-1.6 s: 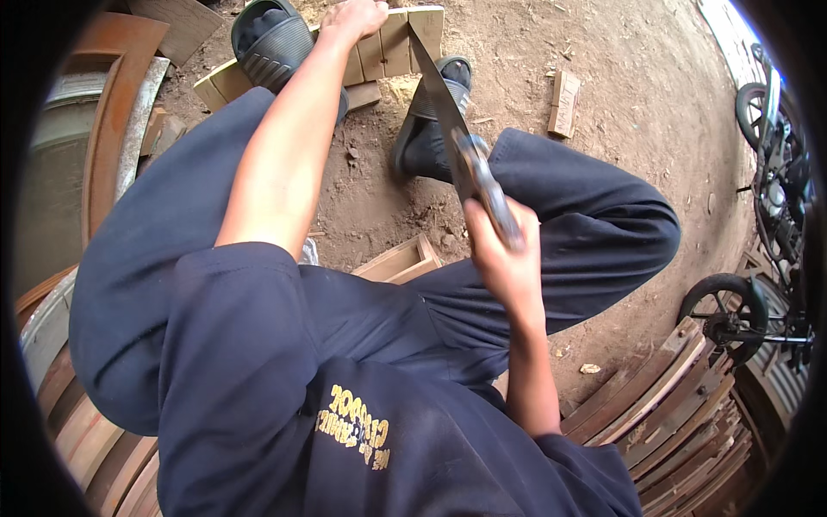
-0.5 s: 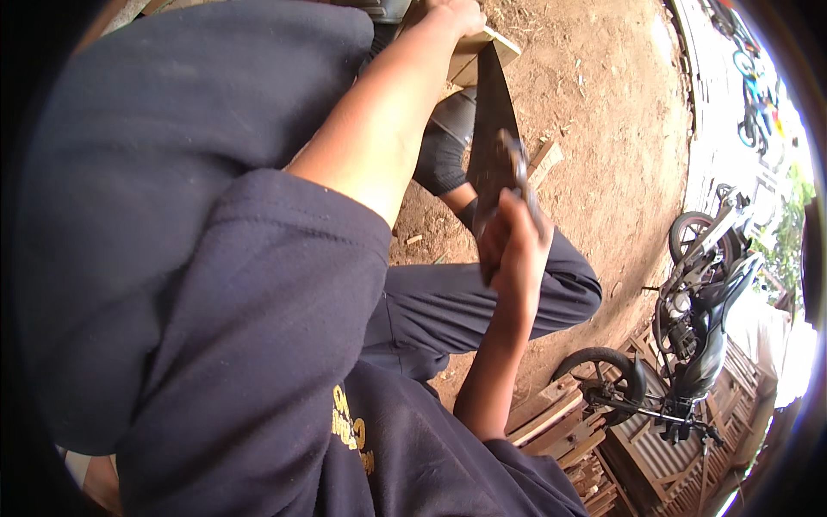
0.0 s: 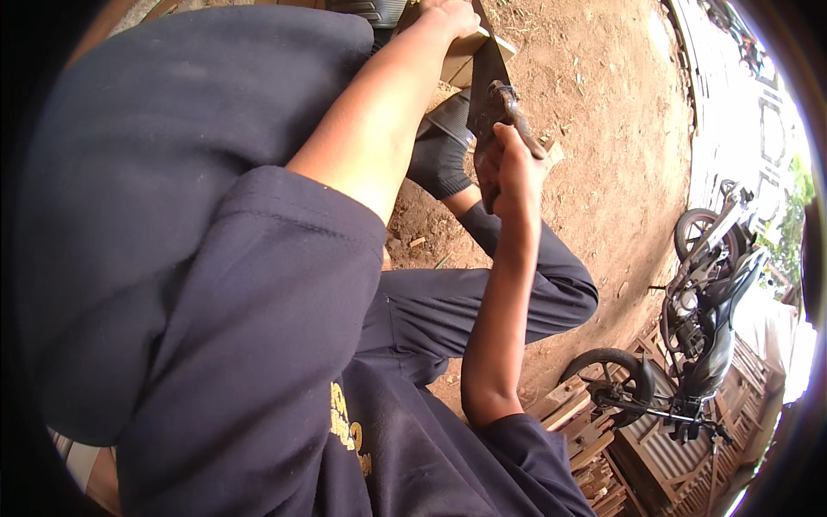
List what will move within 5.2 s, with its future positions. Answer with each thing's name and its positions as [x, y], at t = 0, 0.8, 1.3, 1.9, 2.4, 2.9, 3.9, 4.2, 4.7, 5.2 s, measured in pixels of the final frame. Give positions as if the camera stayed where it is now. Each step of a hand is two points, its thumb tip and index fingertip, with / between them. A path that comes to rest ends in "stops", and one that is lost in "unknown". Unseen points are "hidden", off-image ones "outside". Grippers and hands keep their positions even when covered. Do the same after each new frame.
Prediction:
hand saw: [492, 96] [491, 93] [480, 153] [496, 121] [493, 103] [482, 155] [499, 82] [487, 110] [496, 96] [477, 153]
pale wooden plank with saw cuts: [455, 62] [451, 65] [444, 66] [451, 67] [448, 65] [399, 26] [393, 33] [384, 34] stops
left hand: [471, 22]/[459, 21] [469, 20]/[456, 20] [463, 23]/[453, 23] [464, 15]/[448, 15] [470, 21]/[455, 23] [465, 19]/[447, 21] [463, 16]/[442, 15] [450, 11]/[429, 6] [448, 10]/[424, 4] [447, 6]/[421, 0]
right hand: [501, 146]/[496, 154] [500, 140]/[486, 146] [483, 188]/[475, 193] [496, 170]/[485, 182] [494, 152]/[486, 168] [482, 198]/[469, 211] [478, 130]/[470, 142] [466, 159]/[458, 178] [467, 136]/[457, 141] [458, 194]/[449, 204]

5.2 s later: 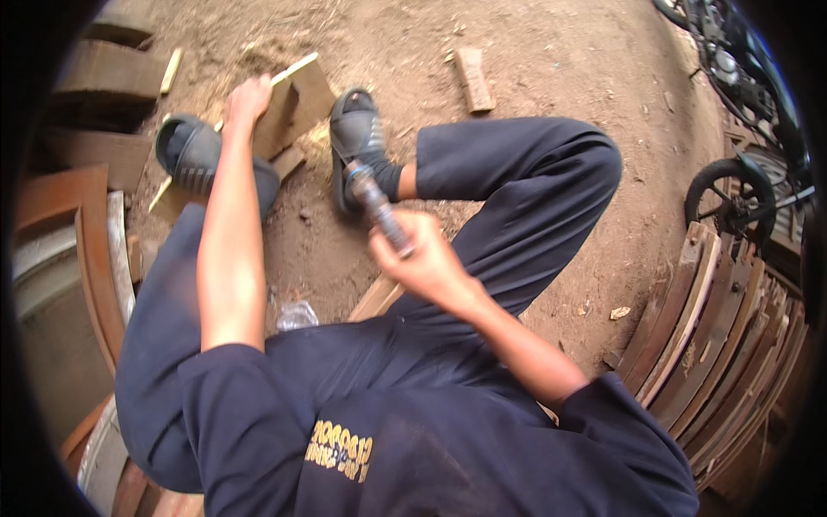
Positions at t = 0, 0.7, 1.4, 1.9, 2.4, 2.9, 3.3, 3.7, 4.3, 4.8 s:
hand saw: [349, 168] [339, 148] [325, 120] [347, 156] [357, 167] [358, 170] [342, 142] [329, 120] [348, 174] [344, 154]
right hand: [366, 212]/[372, 222] [350, 199]/[361, 211] [332, 171]/[347, 186] [354, 216]/[369, 229] [357, 240]/[374, 256] [366, 260]/[381, 274] [359, 229]/[377, 245] [335, 189]/[344, 203] [356, 236]/[365, 244] [358, 220]/[378, 236]

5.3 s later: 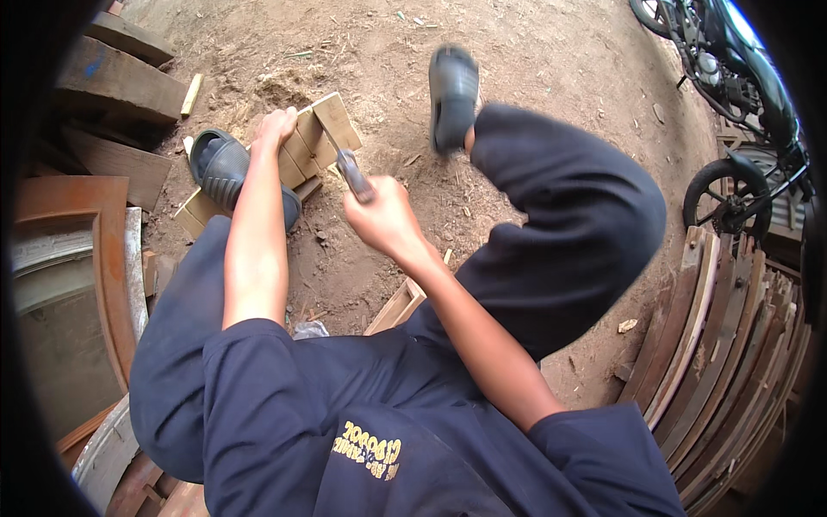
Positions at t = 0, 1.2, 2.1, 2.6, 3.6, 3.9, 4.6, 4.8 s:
hand saw: [339, 151] [342, 146] [341, 163] [370, 197] [350, 171] [363, 170] [387, 160] [389, 116]
left hand: [288, 110]/[280, 120] [284, 113]/[274, 124] [285, 114]/[277, 125] [283, 111]/[274, 121] [274, 111]/[275, 130] [275, 114]/[276, 131] [279, 114]/[275, 122] [292, 128]/[272, 117]
right hand: [353, 201]/[365, 217] [358, 202]/[375, 216] [363, 218]/[377, 228] [389, 252]/[404, 265] [378, 231]/[394, 243] [396, 222]/[410, 232] [428, 241]/[440, 247] [422, 198]/[432, 207]

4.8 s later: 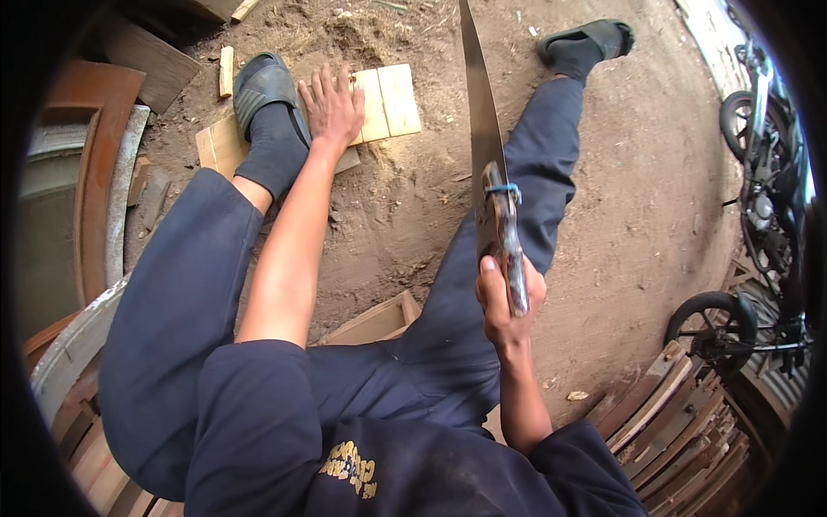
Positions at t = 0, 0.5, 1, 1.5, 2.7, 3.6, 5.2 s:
hand saw: [488, 149] [458, 60] [434, 84] [399, 87] [495, 33] [458, 128] [455, 127]
pale wooden plank with saw cuts: [317, 119] [317, 109] [316, 116] [312, 113] [304, 114] [314, 107] [295, 135]
left hand: [357, 85]/[340, 62] [376, 102]/[346, 65] [352, 84]/[339, 72] [356, 84]/[345, 73] [361, 87]/[348, 70] [327, 136]/[311, 80] [333, 162]/[330, 93]
right hand: [482, 261]/[486, 272] [449, 158]/[448, 178] [426, 151]/[426, 167] [410, 151]/[411, 161] [477, 92]/[476, 107] [421, 181]/[422, 198] [428, 182]/[426, 194]

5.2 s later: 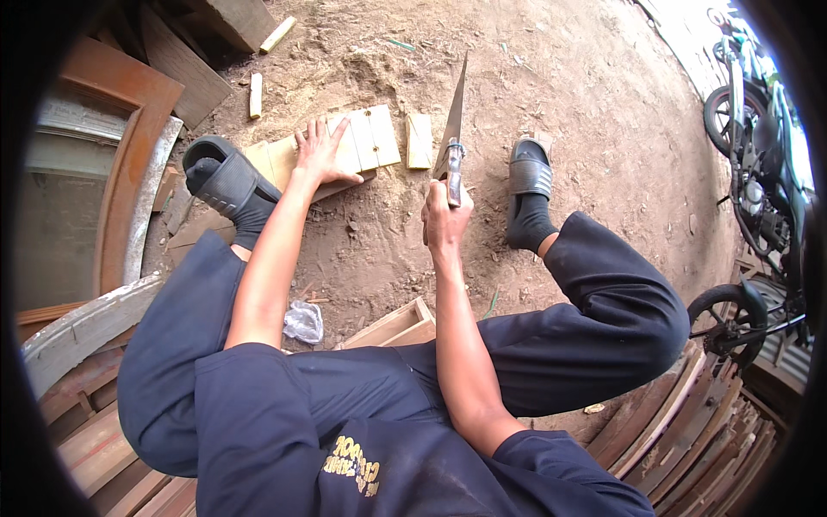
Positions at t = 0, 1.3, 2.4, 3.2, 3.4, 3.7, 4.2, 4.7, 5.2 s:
hand saw: [452, 136] [455, 187] [448, 231] [450, 216] [449, 221] [425, 208] [372, 197] [372, 191] [392, 210]
small pale wooden offcut: [419, 141] [419, 141] [419, 141] [429, 135] [394, 56] [304, 33] stops
left hand: [349, 179]/[345, 118] [364, 142]/[338, 111] [354, 140]/[337, 114] [417, 155]/[447, 113] [391, 94]/[401, 33] [349, 148]/[331, 99] [349, 189]/[324, 118] [338, 183]/[326, 115] [329, 186]/[320, 116]
right hand: [434, 184]/[432, 193] [435, 276]/[435, 290] [438, 299]/[439, 313] [436, 284]/[442, 296] [433, 283]/[439, 296] [408, 287]/[415, 302] [369, 269]/[382, 286] [370, 260]/[383, 279] [402, 282]/[411, 297]

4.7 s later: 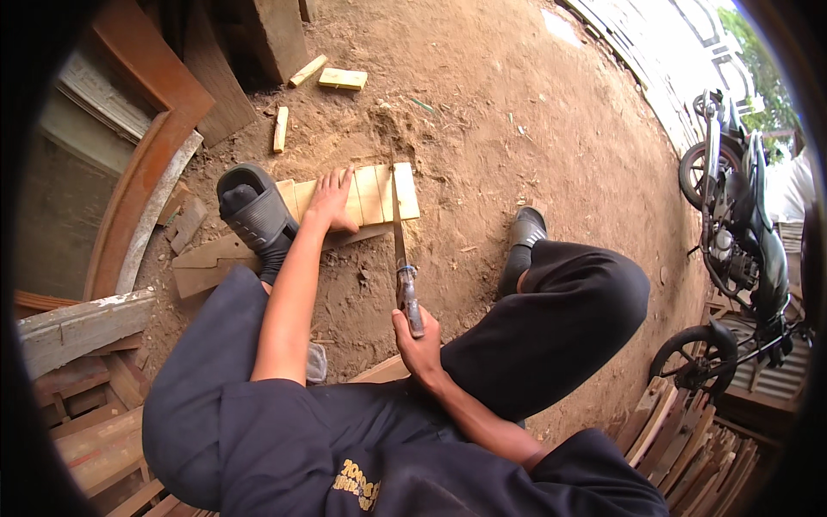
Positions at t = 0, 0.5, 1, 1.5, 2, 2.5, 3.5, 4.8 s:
hand saw: [401, 248] [418, 267] [428, 269] [378, 161] [355, 140] [364, 139] [423, 207] [447, 242]
left hand: [352, 232]/[348, 165] [342, 234]/[342, 165] [354, 239]/[351, 167] [356, 235]/[349, 168] [359, 236]/[351, 170] [357, 237]/[353, 167] [351, 232]/[350, 163] [349, 207]/[324, 182]
right hand: [394, 310]/[404, 328] [423, 331]/[430, 344] [435, 332]/[439, 346] [378, 200]/[380, 221] [360, 176]/[367, 182] [368, 169]/[375, 185] [421, 250]/[421, 269] [460, 286]/[461, 299]

